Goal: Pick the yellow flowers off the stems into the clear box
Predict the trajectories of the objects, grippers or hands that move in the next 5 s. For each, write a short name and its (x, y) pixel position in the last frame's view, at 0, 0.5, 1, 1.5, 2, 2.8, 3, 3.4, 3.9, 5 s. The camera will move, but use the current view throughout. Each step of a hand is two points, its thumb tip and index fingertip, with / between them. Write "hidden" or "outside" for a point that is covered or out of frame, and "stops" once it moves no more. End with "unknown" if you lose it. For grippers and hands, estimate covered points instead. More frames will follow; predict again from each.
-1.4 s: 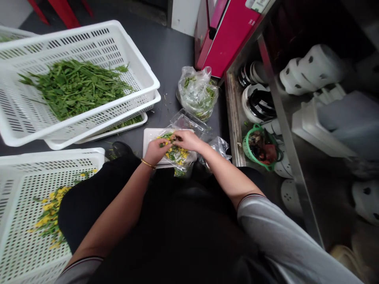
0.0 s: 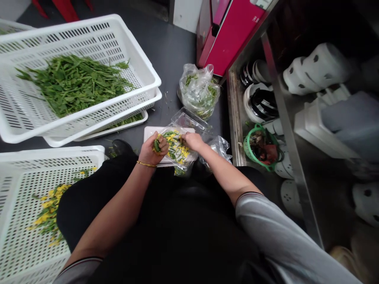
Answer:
bunch of yellow flowers with green stems: (158, 146) (164, 145) (172, 150) (168, 143) (157, 144) (174, 155) (172, 154) (140, 140) (162, 144) (153, 142)
left hand: (159, 130)/(160, 142) (176, 144)/(173, 145) (180, 153)/(176, 152) (177, 144)/(175, 147) (158, 137)/(163, 139) (180, 156)/(179, 155) (182, 156)/(180, 157) (142, 131)/(144, 133) (173, 145)/(170, 144) (164, 139)/(161, 139)
right hand: (185, 141)/(182, 141) (180, 145)/(179, 143) (180, 152)/(180, 153) (180, 142)/(180, 144) (181, 141)/(185, 140) (179, 153)/(184, 155) (177, 148)/(182, 154) (172, 145)/(172, 141) (177, 148)/(177, 146) (172, 140)/(175, 142)

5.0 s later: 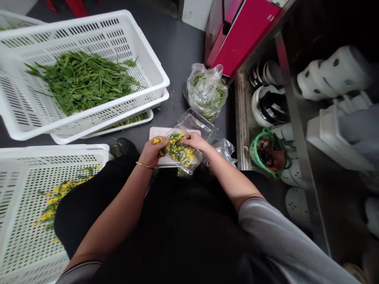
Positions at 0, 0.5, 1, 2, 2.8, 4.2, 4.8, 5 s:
bunch of yellow flowers with green stems: (159, 144) (161, 146) (155, 147) (169, 149) (155, 148) (152, 149) (165, 150) (166, 156)
left hand: (171, 142)/(168, 141) (172, 143)/(167, 144) (159, 139)/(159, 142) (181, 152)/(178, 151) (164, 139)/(161, 141) (155, 137)/(158, 138) (174, 143)/(171, 143) (176, 152)/(174, 152)
right hand: (178, 143)/(181, 144) (174, 150)/(180, 157) (184, 154)/(183, 153) (184, 151)/(184, 152) (180, 150)/(179, 150) (178, 149)/(182, 150) (176, 150)/(182, 157) (173, 165)/(178, 167)

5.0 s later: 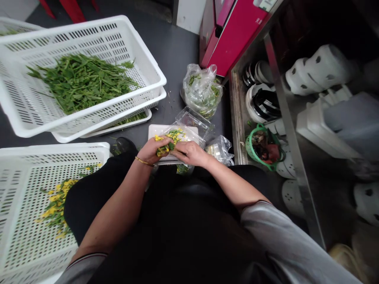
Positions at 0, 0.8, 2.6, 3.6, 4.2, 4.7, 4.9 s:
left hand: (173, 143)/(172, 144) (168, 135)/(167, 138) (164, 130)/(165, 127) (175, 140)/(174, 141) (166, 130)/(170, 134) (176, 135)/(174, 140) (178, 138)/(175, 143)
right hand: (171, 156)/(175, 158) (178, 141)/(179, 142) (178, 143)/(178, 141) (182, 145)/(181, 146) (186, 146)/(186, 144) (193, 138)/(191, 138) (191, 145)/(189, 144)

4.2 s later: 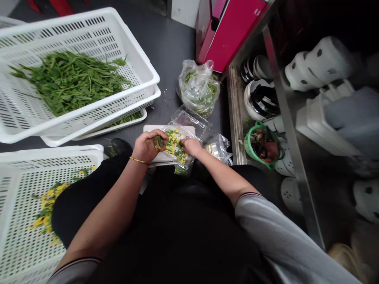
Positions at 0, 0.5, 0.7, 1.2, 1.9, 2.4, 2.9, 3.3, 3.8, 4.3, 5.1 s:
bunch of yellow flowers with green stems: (158, 142) (163, 144) (166, 146) (174, 143) (170, 133) (172, 143) (164, 138) (168, 141) (161, 145) (167, 144) (159, 140)
left hand: (159, 133)/(165, 137) (172, 137)/(170, 142) (174, 140)/(171, 145) (183, 135)/(175, 140) (173, 126)/(174, 125) (182, 145)/(177, 142) (174, 139)/(170, 136) (178, 143)/(174, 141) (166, 141)/(168, 141) (179, 145)/(175, 145) (171, 138)/(169, 139)
right hand: (183, 147)/(183, 145) (190, 139)/(188, 138) (189, 145)/(187, 145) (179, 139)/(183, 141) (186, 142)/(186, 139) (176, 140)/(180, 144) (173, 134)/(175, 143) (175, 150)/(181, 155) (185, 140)/(185, 141) (177, 146)/(178, 148) (184, 140)/(183, 141)

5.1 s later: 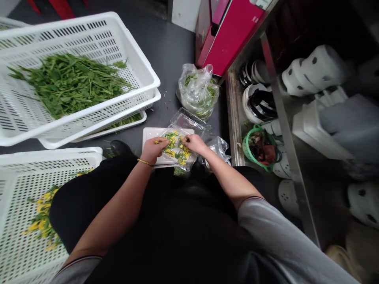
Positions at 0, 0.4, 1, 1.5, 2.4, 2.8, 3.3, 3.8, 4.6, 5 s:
bunch of yellow flowers with green stems: (159, 144) (168, 150) (164, 155) (158, 154) (173, 159) (162, 156) (166, 163) (166, 154) (158, 161) (152, 149)
left hand: (171, 142)/(169, 142) (178, 152)/(177, 152) (176, 160)/(177, 159) (165, 142)/(164, 149) (182, 161)/(177, 163) (170, 146)/(170, 152) (179, 156)/(177, 159) (176, 154)/(173, 156) (168, 152)/(166, 153) (161, 141)/(160, 141)
right hand: (183, 143)/(183, 144) (185, 149)/(183, 150) (182, 157)/(184, 157) (178, 138)/(178, 138) (177, 154)/(181, 155) (176, 147)/(181, 151) (176, 137)/(173, 135) (181, 150)/(180, 150) (183, 160)/(183, 156) (173, 150)/(174, 147)

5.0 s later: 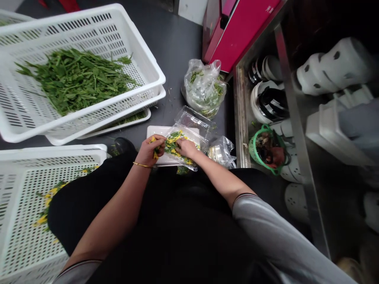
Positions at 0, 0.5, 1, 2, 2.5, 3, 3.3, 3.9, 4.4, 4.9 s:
bunch of yellow flowers with green stems: (156, 149) (177, 157) (159, 159) (170, 151) (179, 160) (174, 161) (174, 162) (171, 163) (171, 161) (167, 155)
left hand: (165, 141)/(164, 141) (185, 158)/(188, 156) (173, 154)/(177, 155) (182, 151)/(180, 150) (188, 164)/(188, 163) (187, 152)/(182, 156) (188, 153)/(185, 157) (182, 156)/(188, 146) (181, 153)/(187, 147) (176, 147)/(180, 141)
right hand: (177, 149)/(178, 146) (186, 156)/(189, 158) (192, 153)/(194, 155) (189, 146)/(192, 146) (191, 157)/(193, 154) (184, 155)/(183, 150) (186, 157)/(184, 146) (191, 150)/(191, 150) (191, 147)/(193, 150) (190, 153)/(189, 152)

